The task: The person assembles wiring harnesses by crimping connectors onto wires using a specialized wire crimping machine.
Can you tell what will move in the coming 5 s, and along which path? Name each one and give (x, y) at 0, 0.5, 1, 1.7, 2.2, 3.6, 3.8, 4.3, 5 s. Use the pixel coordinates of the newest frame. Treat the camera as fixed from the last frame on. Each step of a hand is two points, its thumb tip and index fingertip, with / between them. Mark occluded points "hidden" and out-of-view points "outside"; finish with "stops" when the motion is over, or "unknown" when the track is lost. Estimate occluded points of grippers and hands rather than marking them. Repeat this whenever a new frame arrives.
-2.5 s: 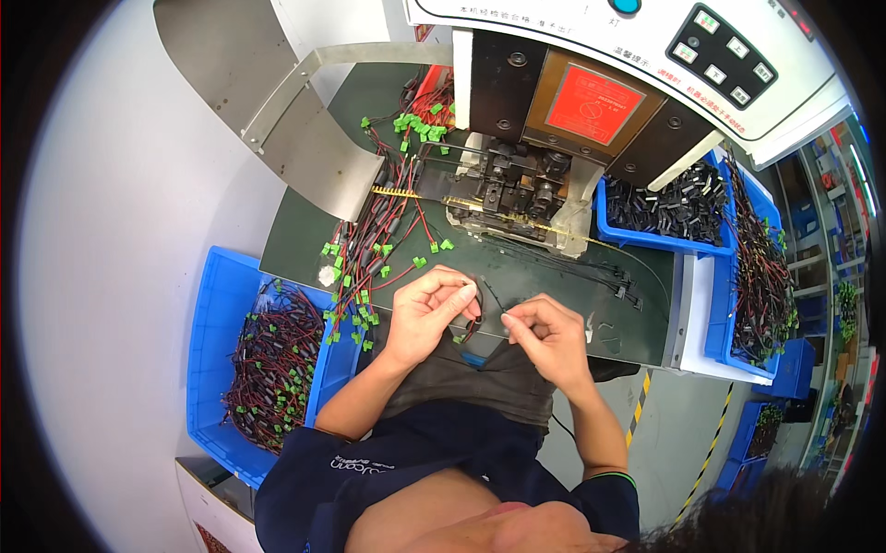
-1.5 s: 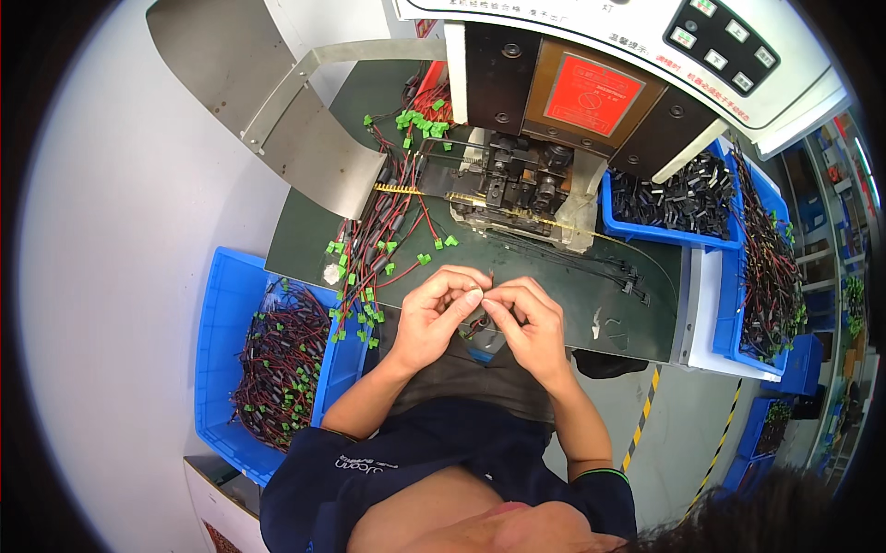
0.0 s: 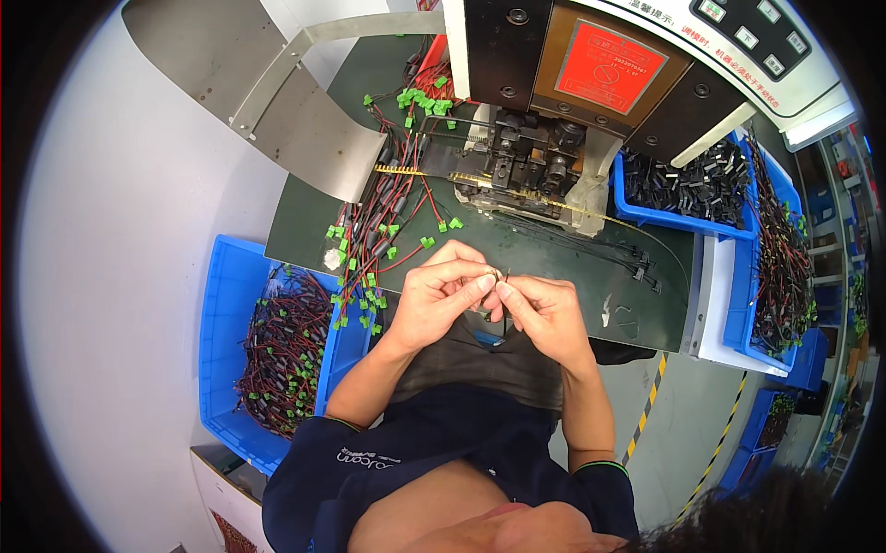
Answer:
red-black wire harness with green connector: (493, 304) (495, 307) (518, 303) (518, 279) (518, 278) (510, 312) (507, 314) (515, 312) (520, 310)
red-black wire harness with green connector: hidden hidden hidden (364, 239) (352, 269) (476, 286) (475, 287) (482, 288) (466, 295)
left hand: (488, 282)/(495, 275) (488, 281)/(496, 275) (412, 241)/(409, 223) (393, 243)/(389, 233) (352, 260)/(349, 240) (496, 283)/(502, 283) (497, 278)/(502, 277) (469, 275)/(503, 257) (501, 285)/(503, 279)
right hand: (500, 290)/(491, 296) (501, 290)/(493, 292) (529, 249)/(513, 258) (540, 210)/(525, 213) (540, 210)/(524, 214) (519, 304)/(506, 293) (516, 305)/(503, 296) (527, 300)/(511, 298) (527, 300)/(510, 294)

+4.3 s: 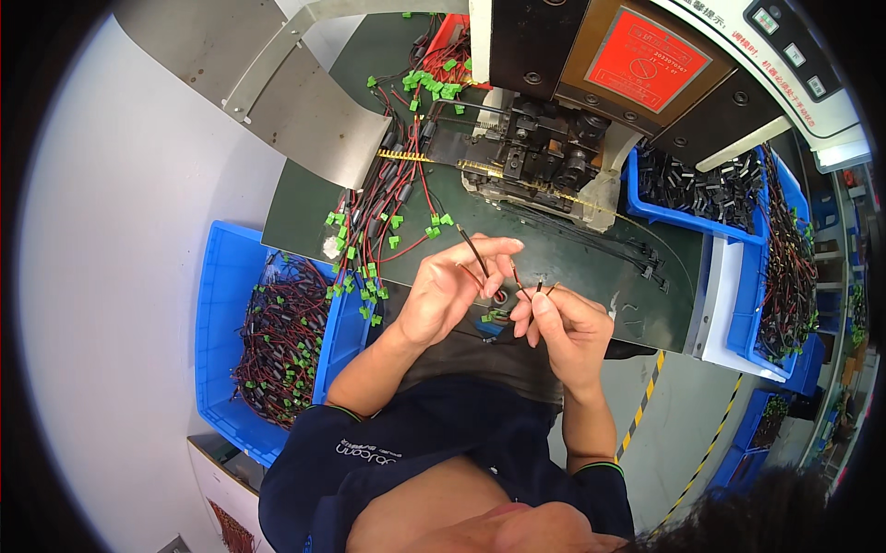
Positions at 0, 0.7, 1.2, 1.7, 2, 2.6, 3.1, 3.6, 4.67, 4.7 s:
red-black wire harness with green connector: (523, 310) (528, 308) (536, 309) (538, 308) (530, 313) (506, 307) (508, 318) (564, 353) (543, 384) (537, 384)
red-black wire harness with green connector: (494, 288) (475, 290) (475, 295) (340, 260) (340, 198) (368, 202) stops
left hand: (479, 271)/(514, 252) (509, 281)/(512, 274) (505, 269)/(515, 267) (226, 229)/(241, 230) (267, 154)/(281, 147) (477, 292)/(480, 263) (514, 285)/(521, 285) (591, 323)/(591, 325) (547, 359)/(553, 365) (543, 362)/(550, 365)
right hand: (537, 297)/(520, 294) (536, 297)/(518, 290) (551, 288)/(527, 291) (565, 282)/(542, 283) (557, 283)/(534, 285) (521, 303)/(501, 303) (526, 324)/(509, 329) (522, 434)/(544, 416) outside outside

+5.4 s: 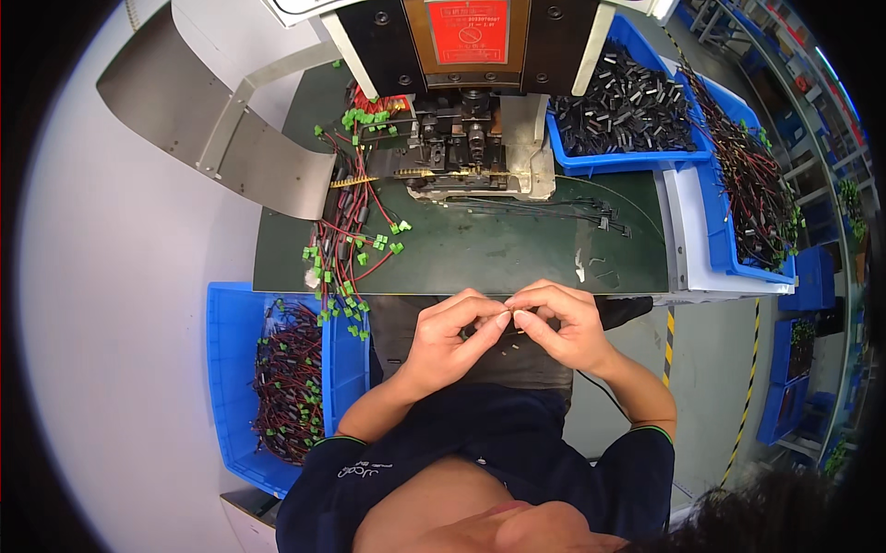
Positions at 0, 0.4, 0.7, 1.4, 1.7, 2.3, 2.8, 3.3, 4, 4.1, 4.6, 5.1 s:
red-black wire harness with green connector: (508, 321) (509, 307) (503, 305) (502, 310) (503, 318) (504, 317) (508, 326) (488, 310) (500, 305) (501, 306) (620, 302) (766, 171)
left hand: (503, 320)/(505, 310) (498, 298)/(508, 297) (489, 290)/(505, 294) (492, 305)/(498, 300) (497, 311)/(501, 301) (499, 312)/(503, 300) (504, 321)/(505, 310) (474, 281)/(480, 276) (480, 280)/(465, 248) (480, 281)/(464, 243) (478, 278)/(487, 270) (482, 293)/(486, 286)
right hand: (519, 315)/(511, 304) (524, 306)/(519, 296) (514, 303)/(510, 293) (510, 307)/(510, 295) (512, 307)/(510, 294) (512, 308)/(515, 299) (511, 312)/(520, 302) (488, 337)/(495, 278) (503, 306)/(488, 303) (501, 310)/(485, 309) (630, 327)/(613, 330) (771, 171)/(772, 159)

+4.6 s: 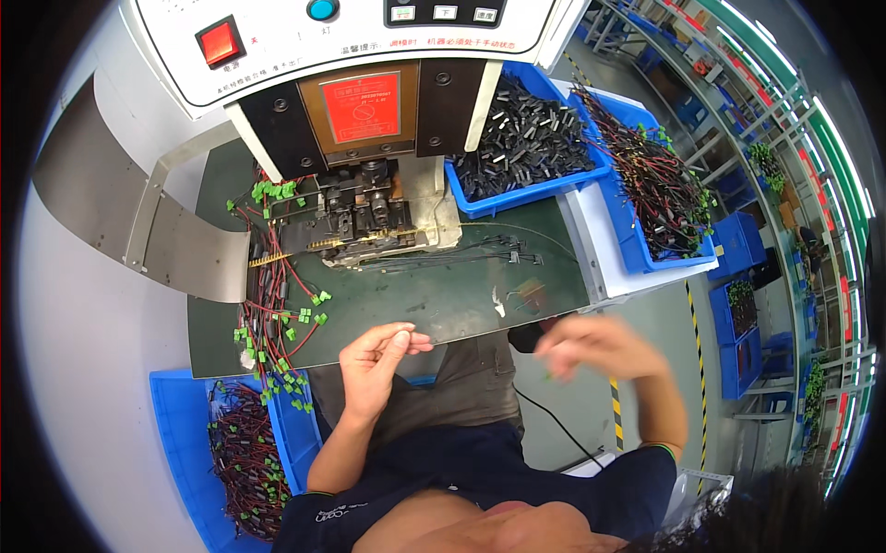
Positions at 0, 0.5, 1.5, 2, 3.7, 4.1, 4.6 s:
red-black wire harness with green connector: (543, 329) (668, 167) hidden hidden hidden hidden hidden
red-black wire harness with green connector: (266, 311) (266, 311) (260, 305) (263, 298) (397, 367) (419, 362) (440, 353)
bundle of black wires: (457, 256) (457, 256) (453, 254) (453, 279) stops
single black wire: hidden hidden hidden hidden (430, 368) (450, 378) (461, 364)
left hand: (404, 335)/(411, 326) (410, 347)/(413, 339) (226, 295)/(220, 292) (231, 298)/(223, 297) (410, 354)/(410, 348) (433, 356)/(435, 355) (439, 348)/(441, 346)
right hand: (558, 350)/(542, 355) (674, 166)/(674, 155) (440, 284)/(429, 269) (458, 289)/(449, 281) (429, 359)/(427, 356) (449, 367)/(445, 366) (469, 349)/(464, 349)

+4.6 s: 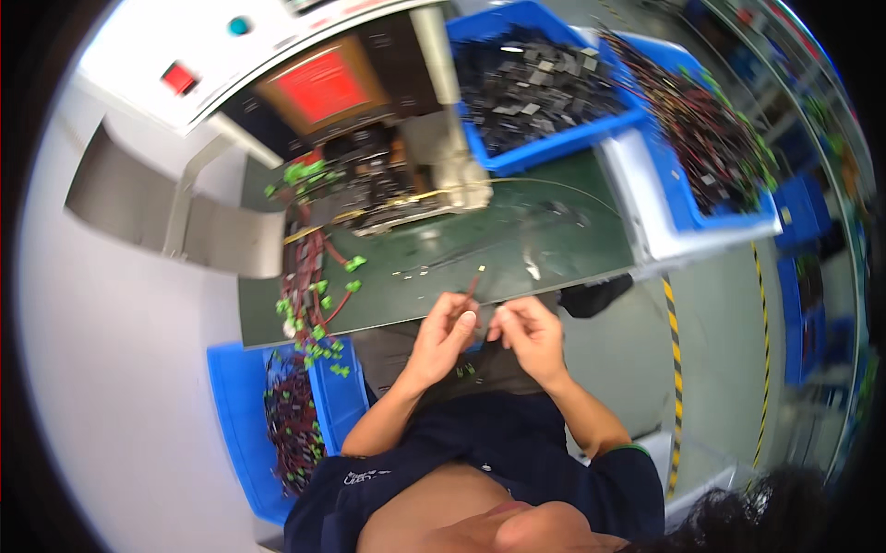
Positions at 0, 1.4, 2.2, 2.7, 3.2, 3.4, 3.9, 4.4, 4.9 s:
red-black wire harness with green connector: (471, 318) (424, 313) (422, 315) (418, 315) (412, 315) (413, 320) (415, 322) (390, 316) (407, 314)
single black wire: (491, 329) (441, 312) (433, 312) (428, 309) (419, 310) (420, 310) (427, 308) (425, 305) (426, 294)
left hand: (468, 312)/(473, 311) (411, 298)/(416, 289) (412, 307)/(413, 295) (412, 306)/(410, 299) (404, 306)/(396, 296) (405, 309)/(393, 293) (391, 298)/(381, 296) (378, 292)/(371, 283) (413, 311)/(409, 293)
right hand: (499, 313)/(495, 313) (451, 288)/(449, 285) (428, 307)/(428, 300) (422, 306)/(423, 300) (417, 308)/(417, 301) (417, 307)/(418, 301) (427, 297)/(428, 291) (427, 293)/(426, 291) (424, 285)/(423, 285)

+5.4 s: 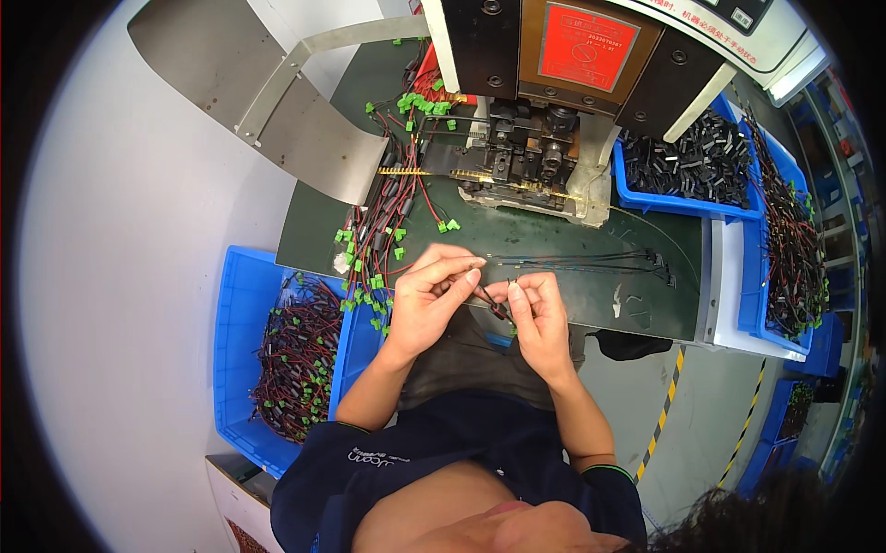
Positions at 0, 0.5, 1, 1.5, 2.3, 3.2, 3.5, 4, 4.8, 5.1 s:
red-black wire harness with green connector: (490, 301) (446, 283) (453, 314) (502, 313) (501, 306) (504, 300) (507, 299) (512, 297) (520, 279) (521, 274)
single black wire: (512, 301) (556, 306) (563, 315) (509, 307) (511, 298) (512, 304) (513, 308) (518, 306) (532, 280) (533, 276)
left hand: (478, 278)/(480, 263) (436, 287)/(442, 272) (436, 318)/(436, 306) (485, 298)/(487, 281) (490, 291)/(494, 284) (495, 279)/(502, 268) (495, 278)/(503, 268) (498, 273)/(503, 263) (491, 243)/(488, 237) (487, 243)/(483, 238)
right hand: (511, 289)/(513, 287) (562, 295)/(563, 291) (573, 299)/(575, 295) (505, 294)/(504, 289) (512, 284)/(509, 283) (509, 283)/(496, 283) (510, 282)/(497, 286) (518, 272)/(505, 273) (544, 210)/(528, 215) (543, 204)/(529, 208)

